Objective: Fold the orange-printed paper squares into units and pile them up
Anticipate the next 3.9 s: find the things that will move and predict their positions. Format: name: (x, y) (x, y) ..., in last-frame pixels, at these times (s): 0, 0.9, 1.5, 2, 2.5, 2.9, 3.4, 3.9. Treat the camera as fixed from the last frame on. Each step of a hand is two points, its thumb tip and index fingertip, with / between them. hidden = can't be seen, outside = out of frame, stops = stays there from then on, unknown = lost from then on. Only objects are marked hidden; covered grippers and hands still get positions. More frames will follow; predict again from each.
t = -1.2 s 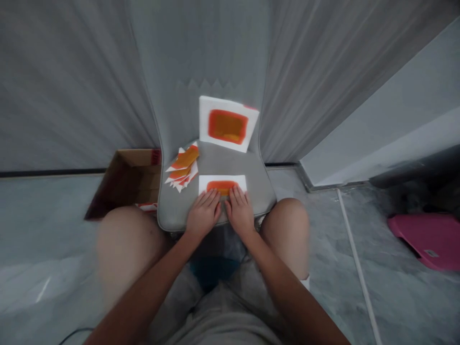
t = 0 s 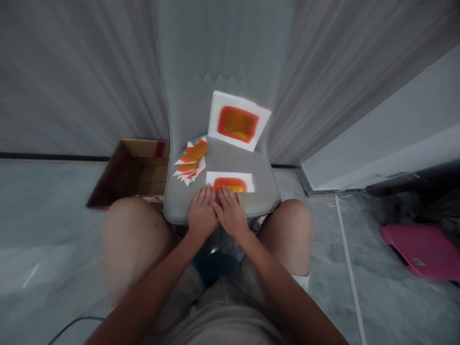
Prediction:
left hand: (217, 204)/(216, 186) (242, 215)/(248, 198) (225, 203)/(221, 186) (220, 204)/(215, 185) (218, 205)/(214, 186) (215, 208)/(219, 193) (232, 202)/(226, 185) (234, 204)/(231, 184)
right hand: (214, 203)/(217, 189) (244, 202)/(246, 188) (241, 200)/(247, 187) (241, 200)/(247, 188) (242, 206)/(245, 194) (248, 205)/(249, 194) (244, 190)/(246, 185) (245, 190)/(242, 193)

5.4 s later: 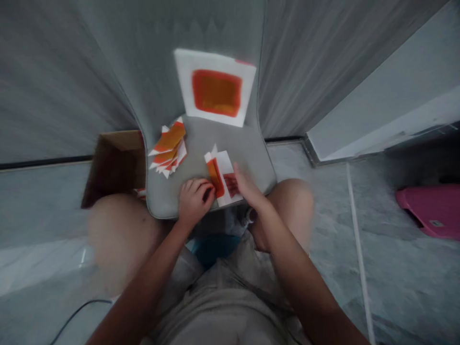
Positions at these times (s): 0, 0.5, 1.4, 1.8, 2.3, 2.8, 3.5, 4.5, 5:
orange-printed white paper sheet: (222, 177) (211, 180) (218, 175) (222, 172) (216, 173) (213, 175) (210, 174) stops
left hand: (213, 189)/(213, 187) (201, 190)/(204, 191) (221, 182)/(221, 163) (222, 178)/(221, 158) (219, 174)/(218, 159) (213, 175)/(214, 155) (213, 175)/(209, 149) (217, 176)/(219, 163) (217, 169)/(221, 159)
right hand: (235, 161)/(218, 178) (212, 185)/(211, 182) (239, 170)/(239, 164) (253, 156)/(247, 159) (230, 155)/(229, 159) (217, 176)/(222, 159) (223, 175)/(221, 162) (221, 183)/(216, 172) (217, 186)/(218, 172)

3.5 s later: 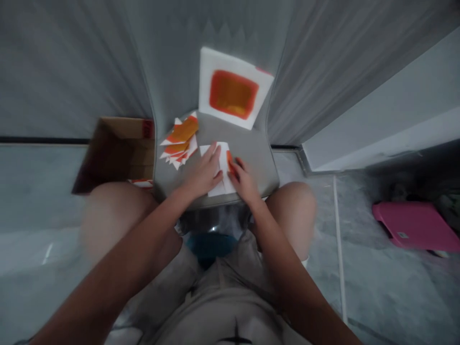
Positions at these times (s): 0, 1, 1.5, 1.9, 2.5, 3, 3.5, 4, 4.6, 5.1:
left hand: (222, 170)/(222, 146) (226, 173)/(228, 161) (228, 166)/(230, 156) (232, 162)/(231, 151) (236, 164)/(232, 145) (239, 175)/(231, 145) (239, 178)/(231, 145) (232, 165)/(238, 154) (233, 165)/(237, 154) (227, 153)/(231, 145)
right hand: (230, 172)/(229, 160) (229, 179)/(224, 169) (225, 182)/(226, 169) (225, 182)/(226, 169) (225, 210)/(230, 189) (238, 181)/(237, 170) (228, 160)/(236, 155) (231, 167)/(237, 143) (233, 187)/(241, 153) (236, 193)/(242, 162)

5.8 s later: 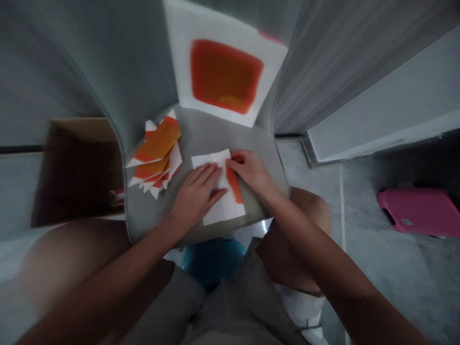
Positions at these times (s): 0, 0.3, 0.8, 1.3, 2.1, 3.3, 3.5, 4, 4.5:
left hand: (226, 190)/(224, 169) (225, 179)/(226, 166) (221, 172)/(221, 161) (221, 172)/(221, 163) (219, 171)/(220, 152) (218, 175)/(226, 159) stops
right hand: (227, 160)/(227, 161) (232, 162)/(225, 159) (230, 161)/(226, 158) (231, 156)/(230, 159) (227, 168)/(219, 166) (231, 170)/(224, 164) (232, 170)/(227, 162) (237, 168)/(233, 156) (224, 156)/(225, 161)

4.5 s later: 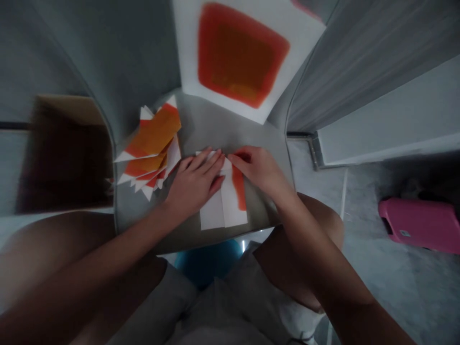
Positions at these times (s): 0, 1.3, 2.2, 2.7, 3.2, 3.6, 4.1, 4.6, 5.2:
orange-printed white paper sheet: (222, 192) (233, 214) (239, 220) (236, 218) (238, 218) (245, 218) (244, 215) (240, 204) (213, 209)
left hand: (220, 176)/(230, 155) (222, 192)/(219, 194) (225, 203)/(222, 207) (225, 197)/(216, 204) (225, 198)/(217, 203) (223, 197)/(216, 203) (223, 198)/(216, 204) (224, 193)/(215, 201) (190, 228)/(181, 220)
right hand: (228, 156)/(229, 161) (227, 194)/(225, 193) (233, 205)/(231, 205) (239, 198)/(231, 199) (240, 196)/(237, 198) (247, 194)/(243, 198) (235, 196)/(236, 200) (233, 170)/(228, 172) (209, 246)/(200, 232)

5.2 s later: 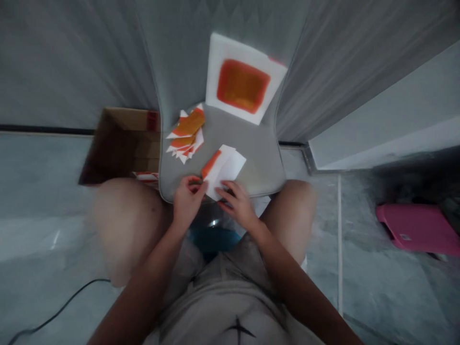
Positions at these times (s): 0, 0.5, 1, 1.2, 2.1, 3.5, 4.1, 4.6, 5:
orange-printed white paper sheet: (224, 172) (222, 171) (226, 169) (228, 168) (231, 167) (229, 171) stops
left hand: (208, 181)/(201, 180) (206, 179)/(200, 179) (211, 182)/(206, 178) (214, 183)/(212, 182) (227, 189)/(223, 184) (235, 193)/(228, 195) stops
right hand: (220, 201)/(213, 190) (221, 199)/(217, 181) (222, 192)/(217, 190) (221, 185)/(222, 186) (231, 185)/(232, 187) (237, 185)/(235, 187) (236, 186)/(235, 189) stops

